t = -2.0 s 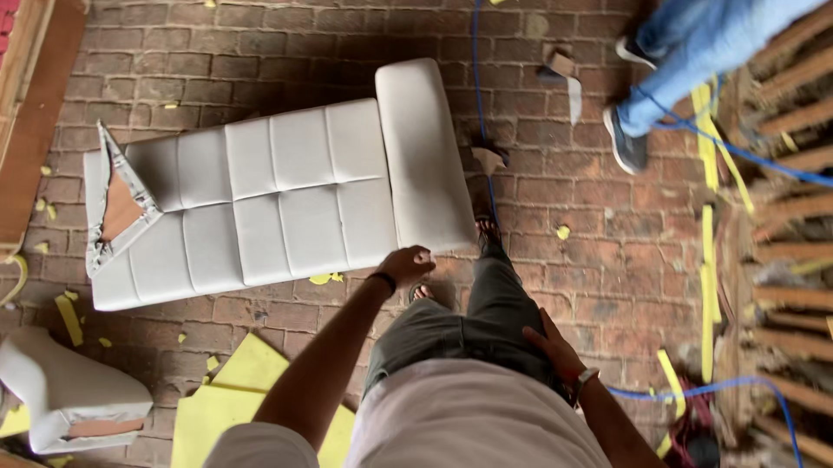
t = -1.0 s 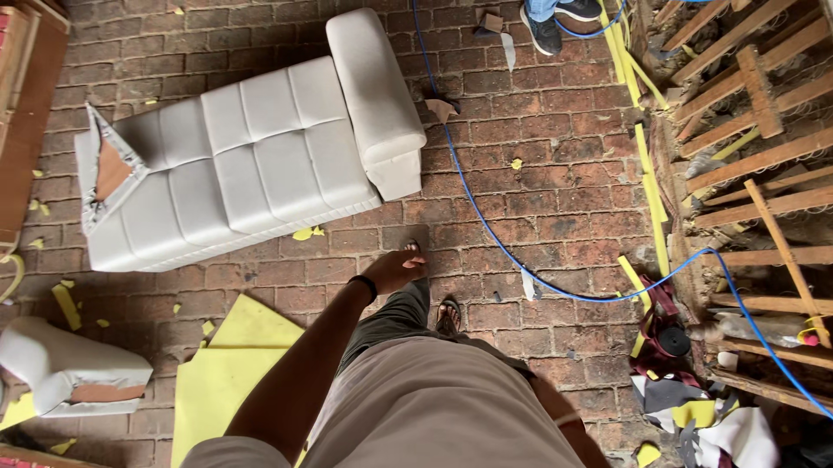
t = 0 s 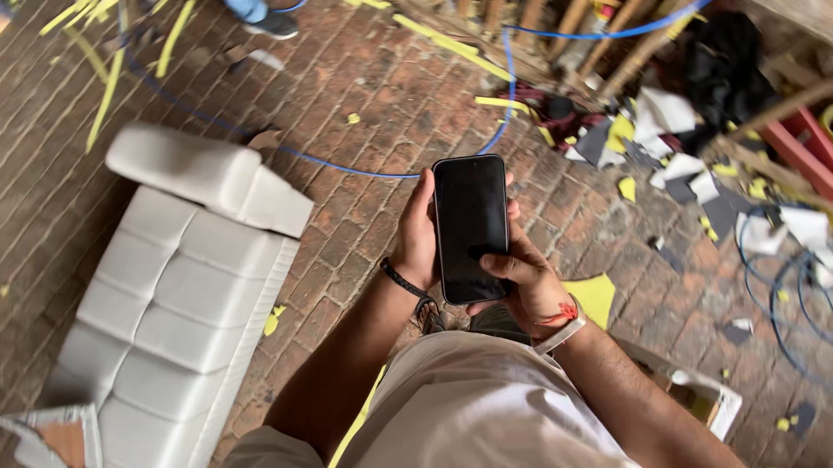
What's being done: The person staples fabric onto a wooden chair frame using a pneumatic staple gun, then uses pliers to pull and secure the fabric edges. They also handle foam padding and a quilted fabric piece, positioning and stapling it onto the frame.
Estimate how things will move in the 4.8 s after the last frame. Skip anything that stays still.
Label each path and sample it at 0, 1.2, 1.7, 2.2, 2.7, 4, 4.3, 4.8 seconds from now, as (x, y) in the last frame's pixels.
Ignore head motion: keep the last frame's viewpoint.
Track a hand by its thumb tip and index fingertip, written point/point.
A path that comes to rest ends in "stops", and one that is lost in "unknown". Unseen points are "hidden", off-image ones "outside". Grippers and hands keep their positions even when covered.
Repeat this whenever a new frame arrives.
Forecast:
black smartphone: (471, 229) outside outside outside outside hidden hidden hidden
left hand: (419, 173)/(492, 173) outside outside outside outside outside outside outside
right hand: (489, 262)/(485, 209) outside outside outside outside outside outside outside

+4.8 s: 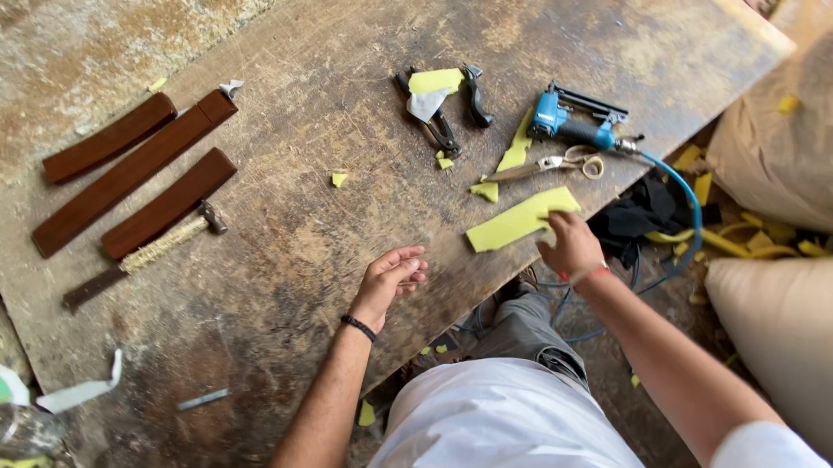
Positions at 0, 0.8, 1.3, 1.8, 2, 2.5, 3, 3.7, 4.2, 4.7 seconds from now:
blue pneumatic staple gun: (577, 120) (567, 85) (560, 97) (620, 44) (613, 58) stops
large brass-handled scissors: (547, 164) (547, 101) (554, 109) (588, 66) (566, 102) (536, 105) (566, 109) stops
wide yellow foam strip: (521, 220) (521, 220) (521, 220) (533, 227) (541, 261) hidden hidden hidden hidden hidden
narrow yellow foam strip: (515, 148) (515, 148) (518, 144) (504, 209) (515, 240) (489, 262) hidden hidden hidden hidden
flat yellow foam patch: (436, 81) (436, 81) (436, 81) (436, 81) (436, 81) (436, 81) (436, 81) (436, 81) (417, 94) (460, 216)
light grey fabric scrap: (424, 104) (424, 104) (424, 104) (424, 104) (424, 104) (424, 104) (424, 104) (424, 104) (412, 116) (444, 204)
small yellow foam scrap: (444, 160) (444, 160) (444, 160) (444, 160) (444, 160) (444, 160) (448, 160) (474, 201) (473, 266) hidden
small yellow foam scrap: hidden hidden hidden (546, 119) (546, 119) (546, 119) (555, 161) hidden hidden hidden
left hand: (411, 263)/(419, 253) (510, 158)/(470, 157) (523, 161)/(512, 159) (524, 248)/(512, 235) (518, 284)/(518, 274) (490, 297)/(453, 264) (446, 169)/(430, 152) (487, 214)/(459, 206) (476, 267)/(482, 259) (476, 271)/(472, 267)
right hand: (538, 241)/(542, 216) (554, 133)/(554, 120) (564, 138)/(570, 121) (599, 84)/(603, 74) (579, 121)/(579, 97) (545, 121)/(549, 112) (554, 164)/(544, 150) (463, 205)/(460, 202) (421, 118)/(415, 70) (464, 219)/(467, 215)

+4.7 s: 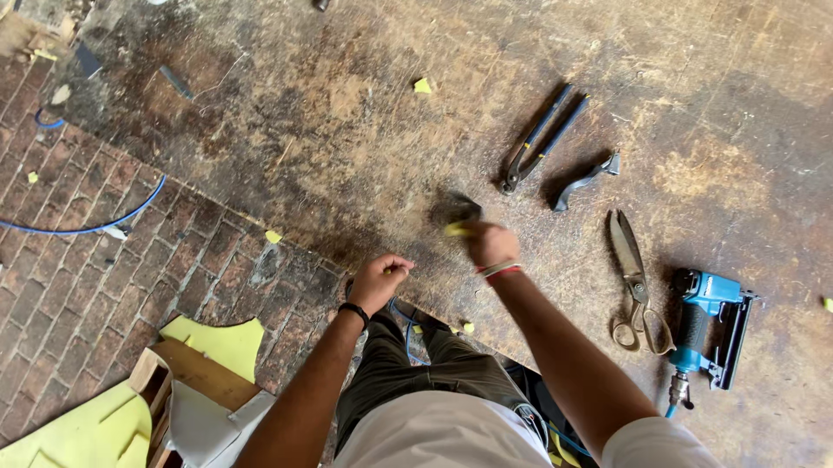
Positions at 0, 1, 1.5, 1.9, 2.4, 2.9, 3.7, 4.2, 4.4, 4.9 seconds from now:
flat yellow foam patch: (459, 229) (456, 74) (216, 161) (262, 93) (140, 117) (63, 46) (91, 56) stops
strip of metal staples: (176, 82) (176, 82) (176, 82) (176, 82) (176, 82) (170, 81) (162, 80) (137, 20) (136, 34) (136, 34)
left hand: (406, 269)/(410, 264) (291, 226)/(296, 225) (158, 165)/(167, 166) (114, 141)/(124, 143) (96, 177)/(107, 175) (62, 192)/(73, 190) (97, 139)/(93, 127) (22, 169)/(56, 167) (17, 180)/(24, 186) (104, 362)/(112, 349)
right hand: (459, 234)/(466, 236) (458, 81)/(460, 64) (223, 159)/(230, 154) (258, 93)/(267, 91) (150, 125)/(156, 119) (86, 66)/(74, 48) (174, 106)/(187, 88) (167, 62)/(173, 50) (179, 94)/(185, 83) (161, 250)/(159, 246)

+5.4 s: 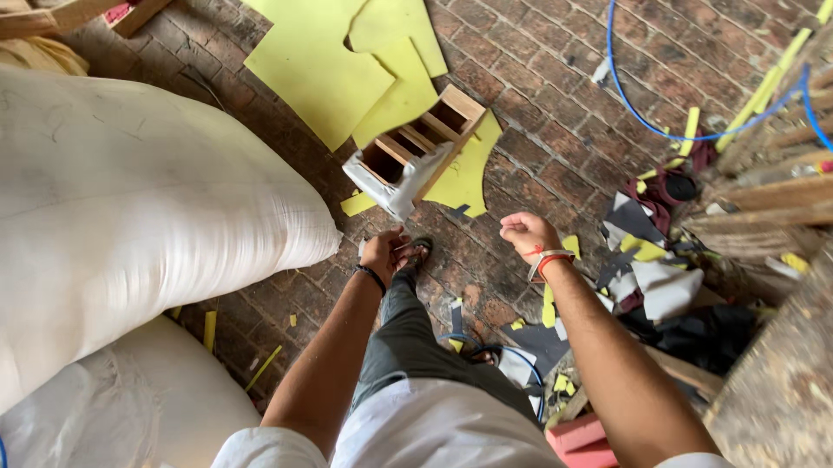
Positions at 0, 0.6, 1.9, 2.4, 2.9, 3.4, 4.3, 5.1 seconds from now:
curved wooden frame with white upholstery: (416, 152) (416, 152) (695, 164) outside outside outside outside outside
left hand: (396, 227)/(405, 226) (368, 207)/(370, 206) (515, 293)/(526, 267) outside outside outside outside outside
right hand: (501, 229)/(501, 220) (406, 163)/(414, 157) (599, 248)/(631, 249) outside outside outside outside outside

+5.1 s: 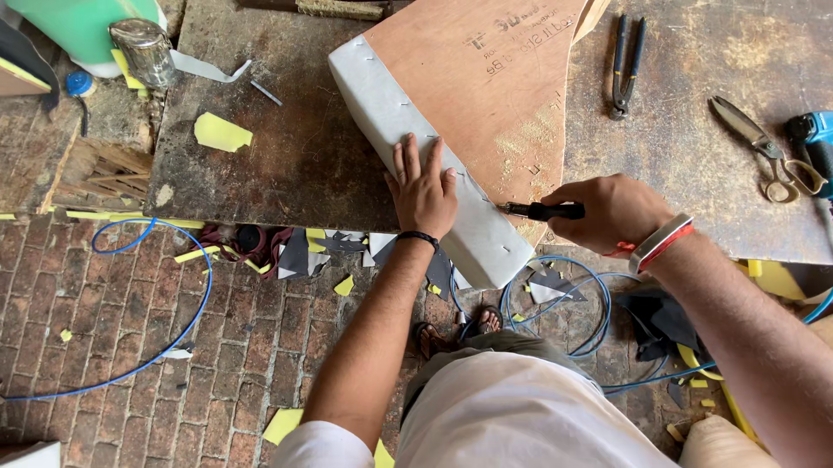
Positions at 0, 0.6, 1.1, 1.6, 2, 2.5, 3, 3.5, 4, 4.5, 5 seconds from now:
curved wooden frame with white upholstery: (469, 117) (469, 114) (475, 119) (475, 125) (481, 115) (481, 120) (480, 118) (479, 121) (481, 117) (482, 117) (486, 110)
black-handled staple remover: (544, 211) (525, 205) (515, 246) (496, 258) (511, 248) (498, 253) (520, 229) (488, 205) (469, 221) (453, 224) (442, 236)
left hand: (451, 170)/(438, 137) (477, 142)/(483, 102) (490, 161)/(492, 119) (488, 159)/(492, 120) (481, 148)/(488, 117) (473, 139)/(482, 122) (466, 126)/(471, 110) (467, 127)/(464, 97) (464, 126)/(463, 94) (462, 128)/(463, 99) (439, 106)/(452, 96)
right hand: (555, 226)/(547, 207) (538, 228)/(533, 214) (526, 274)/(535, 253) (501, 294)/(519, 270) (521, 269)/(533, 248) (507, 279)/(523, 258) (530, 254)/(538, 233) (518, 220)/(515, 213) (484, 241)/(494, 229) (464, 260)/(485, 246) (463, 275)/(471, 240)

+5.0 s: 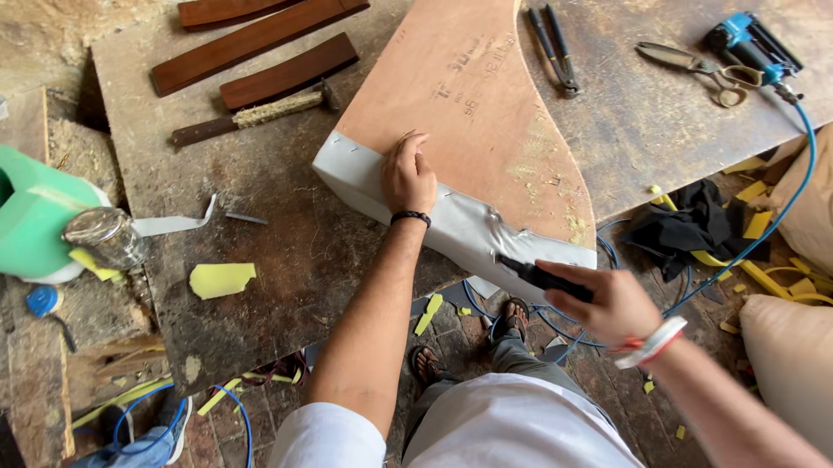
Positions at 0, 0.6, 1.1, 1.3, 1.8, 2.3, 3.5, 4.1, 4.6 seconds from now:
curved wooden frame with white upholstery: (462, 137) (456, 144) (465, 144) (460, 137) (464, 142) (458, 148) (461, 171) (518, 114) (483, 75)
black-handled staple remover: (541, 278) (483, 193) (465, 233) (466, 217) (468, 242) (640, 271) (591, 262) (627, 242) (653, 206)
left hand: (418, 151)/(425, 138) (405, 135)/(404, 124) (407, 138)/(409, 128) (407, 136)/(409, 127) (398, 136)/(401, 131) (449, 167)/(440, 149) (532, 243)/(486, 204) (514, 111)/(495, 105) outside
right hand: (541, 295)/(530, 260) (497, 193)/(488, 186) (461, 259)/(474, 232) (472, 221)/(475, 206) (464, 272)/(477, 236) (645, 294)/(634, 256) (607, 281)/(594, 271) (643, 265)/(627, 246) (667, 228)/(647, 202)

